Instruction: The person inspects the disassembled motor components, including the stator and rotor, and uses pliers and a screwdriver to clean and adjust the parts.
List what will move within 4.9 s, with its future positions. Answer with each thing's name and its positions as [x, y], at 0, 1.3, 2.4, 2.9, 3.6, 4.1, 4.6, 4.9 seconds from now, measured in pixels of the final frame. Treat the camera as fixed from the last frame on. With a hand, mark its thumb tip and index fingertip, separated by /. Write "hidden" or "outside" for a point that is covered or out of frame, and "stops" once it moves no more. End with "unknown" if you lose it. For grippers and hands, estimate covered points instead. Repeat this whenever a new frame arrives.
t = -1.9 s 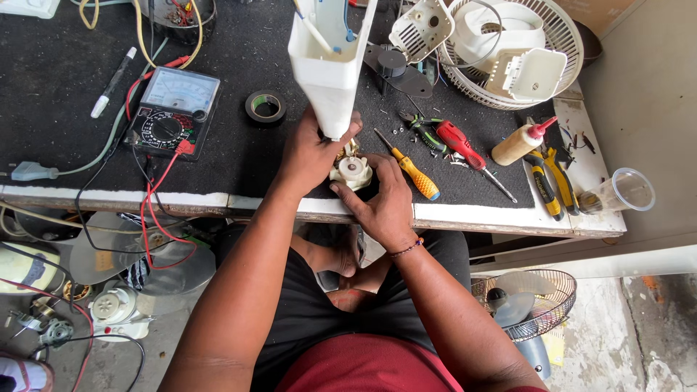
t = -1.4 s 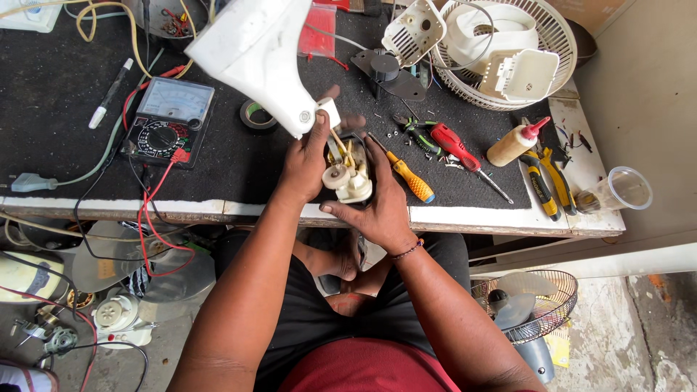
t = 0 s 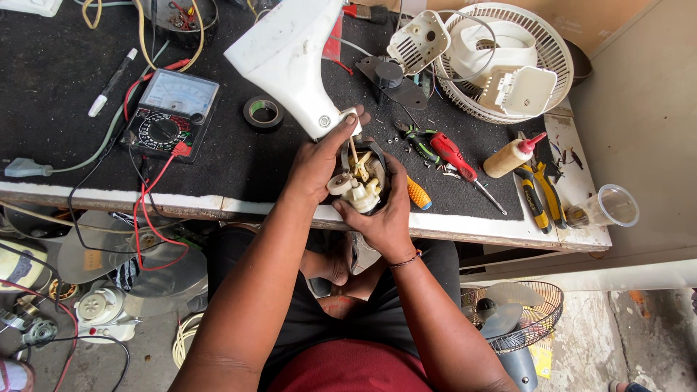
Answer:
white and blue plastic fan stand: [288, 60] [294, 52] [285, 42] [289, 65] [279, 70] [288, 82] stops
fan motor with gearbox and cable: [358, 183] [356, 184] [350, 176] [338, 176] [333, 177] [323, 175] stops
red-handled screwdriver: [455, 159] [455, 159] [455, 159] [455, 159] [446, 147] [536, 112] [384, 164] [371, 165]
left hand: [357, 121]/[362, 109] [341, 103]/[341, 112] [305, 93]/[350, 90] [286, 100]/[348, 105] [277, 104]/[337, 110] [273, 102]/[336, 102] stops
right hand: [334, 204]/[380, 155] [328, 203]/[380, 164] [335, 194]/[373, 156] [401, 197]/[414, 174] [447, 159]/[450, 140] [516, 119]/[515, 112] [390, 169]/[421, 155] [375, 171]/[405, 153]

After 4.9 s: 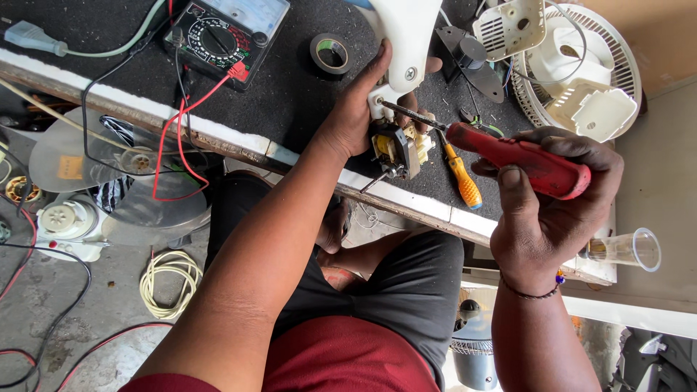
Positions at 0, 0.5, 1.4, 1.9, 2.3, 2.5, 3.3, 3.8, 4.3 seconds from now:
white and blue plastic fan stand: [403, 29] [404, 25] [404, 21] [400, 21] [397, 18] [397, 15] [394, 12] outside outside
red-handled screwdriver: [510, 158] [506, 157] [488, 132] [473, 126] [480, 101] [484, 97] [510, 110] [568, 180] [527, 194]
left hand: [383, 44]/[442, 66] [381, 44]/[440, 63] [384, 49]/[436, 69] [383, 45]/[431, 71] [382, 44]/[429, 75] [383, 43]/[428, 75] [384, 46]/[431, 75] stops
right hand: [516, 167]/[559, 155] [508, 168]/[550, 156] [487, 134]/[518, 124] [475, 157]/[447, 110] [471, 118]/[460, 76] [467, 116]/[516, 69] [480, 112]/[518, 89] [562, 182]/[579, 176] [511, 196]/[537, 194]

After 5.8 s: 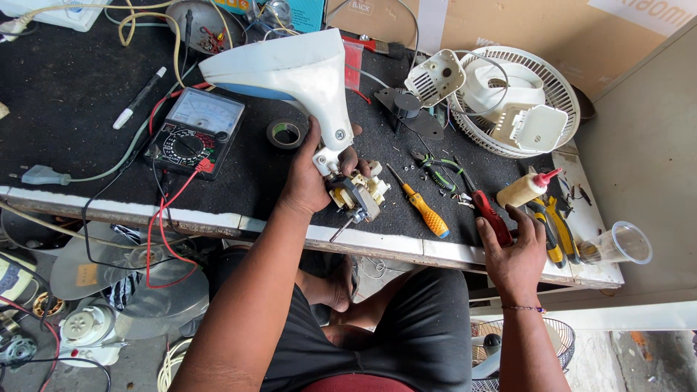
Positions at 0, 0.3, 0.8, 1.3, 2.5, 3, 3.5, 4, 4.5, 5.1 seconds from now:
white and blue plastic fan stand: [300, 78] [299, 79] [297, 79] [298, 84] [310, 87] [316, 83] [313, 84] [308, 84] [311, 81] [319, 77]
left hand: [309, 120]/[360, 130] [309, 119]/[360, 129] [306, 116]/[357, 126] [314, 119]/[358, 125] [323, 121]/[361, 129] [326, 120]/[367, 125] [321, 118]/[363, 125] [317, 124]/[359, 116] [330, 117]/[344, 126] [335, 111]/[349, 124]
right hand: [481, 220]/[511, 206] [477, 213]/[509, 196] [334, 205]/[365, 166] [342, 212]/[357, 172] [337, 218]/[369, 168] [358, 178]/[359, 173] [373, 176]/[372, 163] [344, 215]/[373, 165] [339, 205]/[355, 178] [342, 200]/[361, 184]

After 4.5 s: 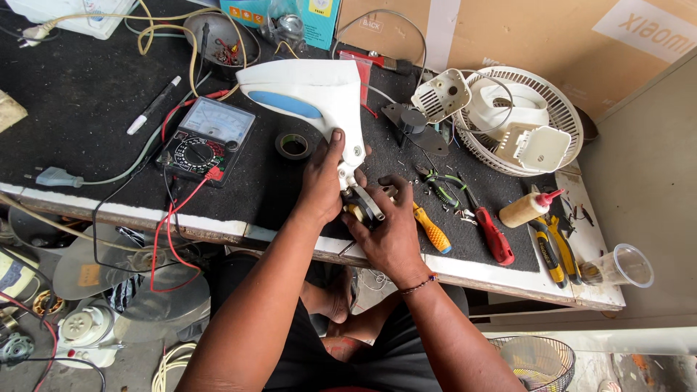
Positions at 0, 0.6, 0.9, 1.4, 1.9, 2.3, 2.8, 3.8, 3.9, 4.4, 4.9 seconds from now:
red-handled screwdriver: [491, 233] [491, 233] [491, 233] [492, 226] [529, 211] [437, 214] [414, 210] [374, 181] [371, 180] [355, 176] [357, 174]
left hand: [338, 131]/[352, 139] [344, 126]/[357, 138] [335, 128]/[357, 139] [332, 130]/[361, 142] [325, 134]/[359, 140] stops
right hand: [343, 217]/[360, 191] [347, 212]/[366, 197] [345, 217]/[366, 198] [479, 228]/[503, 218] [528, 224]/[538, 204] [442, 228]/[436, 211] [422, 225]/[412, 201] [378, 191]/[403, 193] [387, 199]/[395, 193] [383, 202]/[367, 188] [389, 188]/[358, 187]

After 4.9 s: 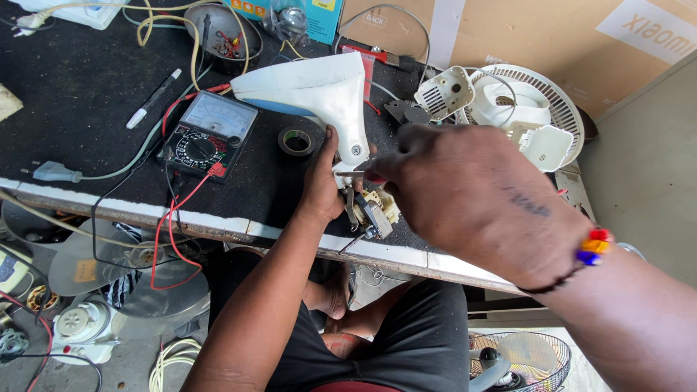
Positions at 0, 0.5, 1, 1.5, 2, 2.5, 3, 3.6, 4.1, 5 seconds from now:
white and blue plastic fan stand: [321, 94] [323, 95] [322, 94] [326, 92] [342, 67] [281, 51] [282, 6] [335, 40] [386, 83] [384, 98]
fan motor with gearbox and cable: [372, 212] [379, 211] [379, 210] [375, 212] [382, 213] [398, 232] [438, 253] [490, 243] [476, 236] [401, 198]
red-handled screwdriver: [376, 174] [489, 198] [490, 204] [524, 215] stops
black switch panel with knob: [407, 113] [424, 129] [435, 134] stops
left hand: [330, 128]/[368, 142] [331, 124]/[359, 136] [330, 124]/[360, 135] [334, 124]/[364, 139] [353, 104]/[372, 116] [295, 66]/[334, 82] outside/[305, 6] [350, 83]/[356, 97] [379, 128]/[343, 74] [413, 224]/[396, 183]
right hand: [401, 188]/[367, 186] [480, 207]/[489, 187] [482, 214]/[492, 199] [350, 257]/[376, 180] [380, 242]/[383, 185] [398, 269]/[397, 210] [435, 295]/[438, 232] [475, 277]/[503, 218] [458, 270]/[488, 211] [389, 230]/[422, 168]

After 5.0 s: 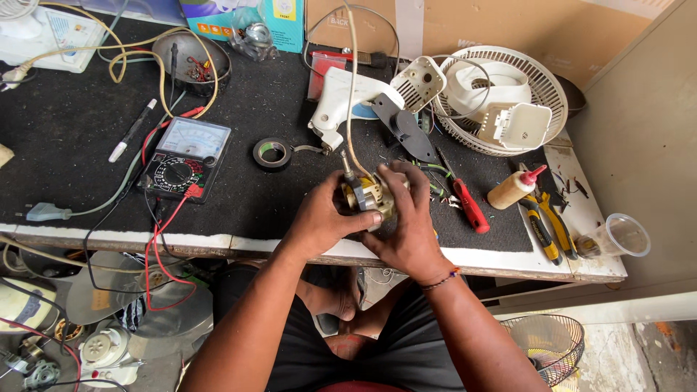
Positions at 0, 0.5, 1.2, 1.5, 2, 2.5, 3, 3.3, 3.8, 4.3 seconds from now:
fan motor with gearbox and cable: [368, 197] [360, 180] [338, 183] [336, 184] [336, 173] [322, 174] [343, 200] [347, 204] [339, 209] [338, 205]
left hand: [381, 221]/[365, 182] [351, 206]/[351, 161] [346, 211]/[320, 166] [347, 206]/[321, 178] [350, 206]/[326, 161] [347, 198]/[306, 151] [339, 213]/[339, 178] [332, 216]/[339, 181] [323, 234]/[339, 180] [319, 227]/[332, 180]
right hand: [361, 229]/[380, 165] [375, 218]/[400, 161] [358, 200]/[364, 180] [362, 204]/[360, 183] [369, 194]/[370, 179] [373, 174]/[378, 154] [398, 208]/[403, 180] [363, 218]/[366, 196] [431, 213]/[437, 196] [450, 213]/[461, 194]

